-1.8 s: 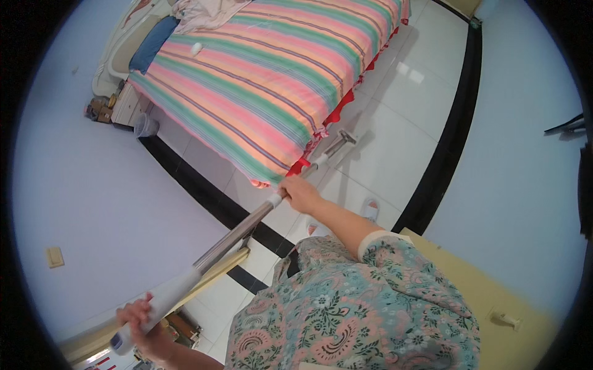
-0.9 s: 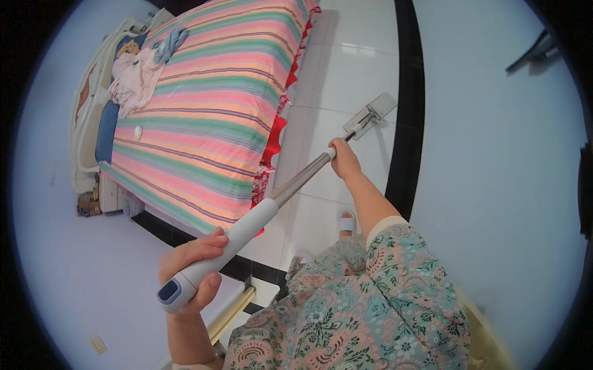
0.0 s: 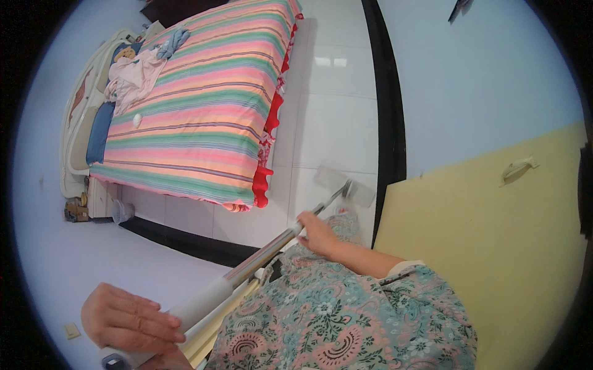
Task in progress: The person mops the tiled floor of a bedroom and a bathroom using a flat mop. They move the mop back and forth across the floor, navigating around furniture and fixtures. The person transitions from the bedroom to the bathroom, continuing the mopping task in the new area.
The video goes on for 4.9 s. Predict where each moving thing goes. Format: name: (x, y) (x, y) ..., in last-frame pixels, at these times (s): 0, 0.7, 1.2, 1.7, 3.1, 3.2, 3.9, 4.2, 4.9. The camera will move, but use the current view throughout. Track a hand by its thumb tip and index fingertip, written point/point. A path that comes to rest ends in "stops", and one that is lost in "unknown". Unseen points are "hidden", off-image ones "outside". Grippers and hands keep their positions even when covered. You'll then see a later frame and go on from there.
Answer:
flat mop with metal pole and white grip: (289, 234) (303, 163) (281, 237) (327, 209) (333, 54) (332, 50) (328, 75) (334, 146) (280, 301)
left hand: (172, 355)/(173, 344) (254, 276)/(246, 275) outside (235, 359)/(224, 358) (310, 48)/(310, 43) (309, 41)/(310, 36) (301, 79)/(293, 84) (295, 233)/(285, 231) outside
right hand: (302, 235)/(301, 223) (312, 164)/(308, 155) (287, 245)/(288, 240) (326, 215)/(327, 209) (334, 80)/(337, 75) (333, 75)/(335, 70) (336, 99)/(332, 94) (343, 158)/(339, 149) (296, 276)/(292, 274)

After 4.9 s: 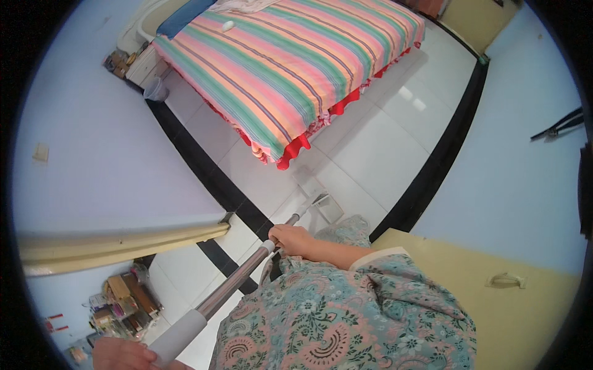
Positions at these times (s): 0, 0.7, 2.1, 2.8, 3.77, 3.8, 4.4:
flat mop with metal pole and white grip: (264, 250) (270, 221) (203, 244) (151, 139) (135, 87) (134, 85) (131, 64)
left hand: outside (170, 348)/(164, 342) outside (132, 179)/(127, 168) (123, 89)/(122, 86) (123, 87)/(121, 84) (118, 59)/(116, 59)
right hand: (279, 241)/(278, 237) (291, 224)/(288, 222) (238, 235)/(232, 236) (166, 134)/(171, 137) (144, 92)/(147, 92) (143, 91)/(146, 91) (141, 73)/(145, 72)

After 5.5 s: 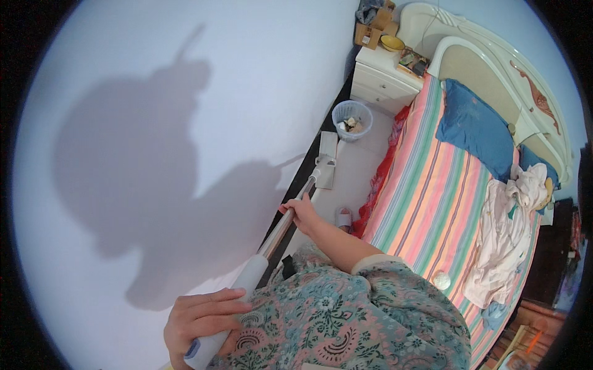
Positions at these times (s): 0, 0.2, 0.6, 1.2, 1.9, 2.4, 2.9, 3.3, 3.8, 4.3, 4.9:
flat mop with metal pole and white grip: (285, 220) (301, 201) (326, 166) (328, 138) (329, 141) (339, 132) (320, 143) (348, 109) (374, 106) (362, 104) (350, 105)
translucent plastic wastebasket: (352, 120) (358, 117) (360, 116) (374, 117) (383, 127) (382, 133) (374, 148) stops
left hand: (247, 330)/(240, 325) (271, 310)/(269, 300) (304, 259)/(316, 249) (281, 203)/(298, 187) (284, 220)/(283, 202) (281, 164)/(287, 152) (228, 185)/(229, 173) (318, 107)/(323, 101) (385, 123)/(384, 115) (373, 101)/(369, 100) (340, 99)/(328, 99)
right hand: (288, 204)/(297, 192) (298, 190)/(304, 180) (315, 164)/(321, 161) (324, 138)/(327, 139) (327, 144)/(328, 145) (332, 133)/(334, 139) (313, 147)/(313, 151) (342, 118)/(343, 122) (365, 113)/(364, 116) (348, 113)/(348, 115) (338, 115)/(343, 118)

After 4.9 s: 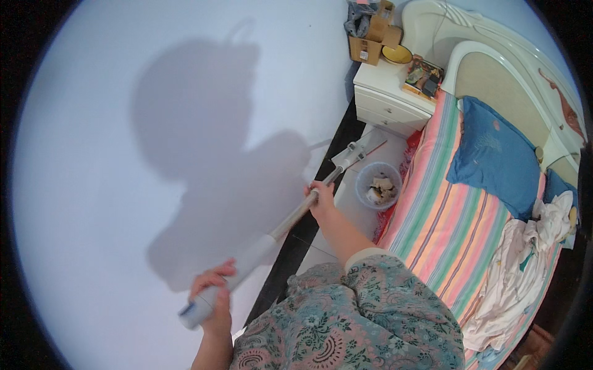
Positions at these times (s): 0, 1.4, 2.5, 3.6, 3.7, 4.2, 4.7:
flat mop with metal pole and white grip: (309, 201) (257, 266) (349, 178) (296, 237) (292, 247) (280, 252) (343, 200)
left hand: (230, 289)/(224, 283) outside/(162, 356) (308, 262)/(308, 256) (229, 333)/(226, 323) (220, 344)/(216, 335) (197, 364)/(194, 356) (288, 297)/(296, 285)
right hand: (316, 183)/(325, 180) (262, 250)/(271, 244) (349, 164)/(352, 165) (306, 221)/(318, 215) (301, 231)/(315, 225) (292, 229)/(294, 228) (344, 183)/(345, 183)

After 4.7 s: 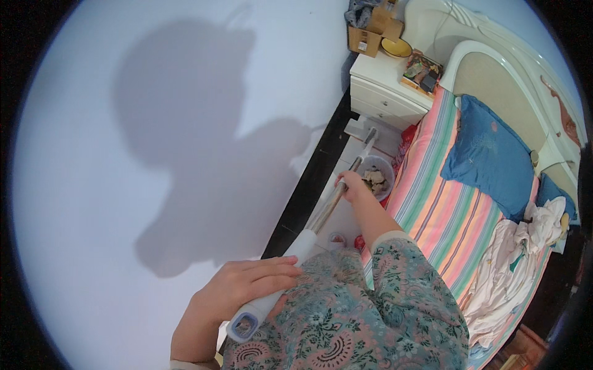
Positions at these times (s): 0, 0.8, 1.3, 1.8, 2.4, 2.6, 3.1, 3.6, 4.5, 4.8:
flat mop with metal pole and white grip: (337, 192) (316, 134) (328, 124) (357, 95) (350, 113) (353, 117) (336, 148) (292, 178) (237, 141) (236, 146)
left hand: (281, 295)/(290, 284) (231, 144)/(230, 147) (286, 119)/(304, 80) outside outside/(333, 9) (344, 3)/(334, 12) (302, 69)/(251, 17) (209, 185)/(123, 73) (124, 61)/(120, 57) (109, 85)/(107, 76)
right hand: (337, 174)/(338, 175) (309, 147)/(321, 138) (322, 139)/(330, 134) (341, 105)/(349, 108) (335, 124)/(343, 122) (336, 130)/(342, 125) (319, 158)/(323, 151) (280, 185)/(282, 174) (261, 165)/(266, 156) (260, 169)/(264, 159)

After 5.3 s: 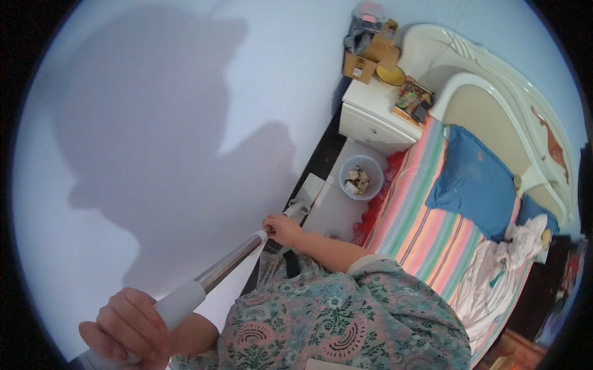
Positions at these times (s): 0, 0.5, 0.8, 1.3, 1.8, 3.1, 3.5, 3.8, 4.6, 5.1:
flat mop with metal pole and white grip: (258, 240) (289, 230) (271, 268) (224, 360) (228, 358) (240, 347) (262, 264) (262, 270) outside outside
left hand: (140, 357)/(122, 341) outside outside outside unknown
right hand: (271, 232)/(270, 227) (301, 220)/(295, 215) (296, 238)/(293, 235) (253, 333)/(249, 332) (258, 332)/(256, 331) (267, 318)/(263, 315) (292, 236)/(285, 235) (294, 238)/(285, 231) (253, 355)/(250, 352) (243, 369)/outside

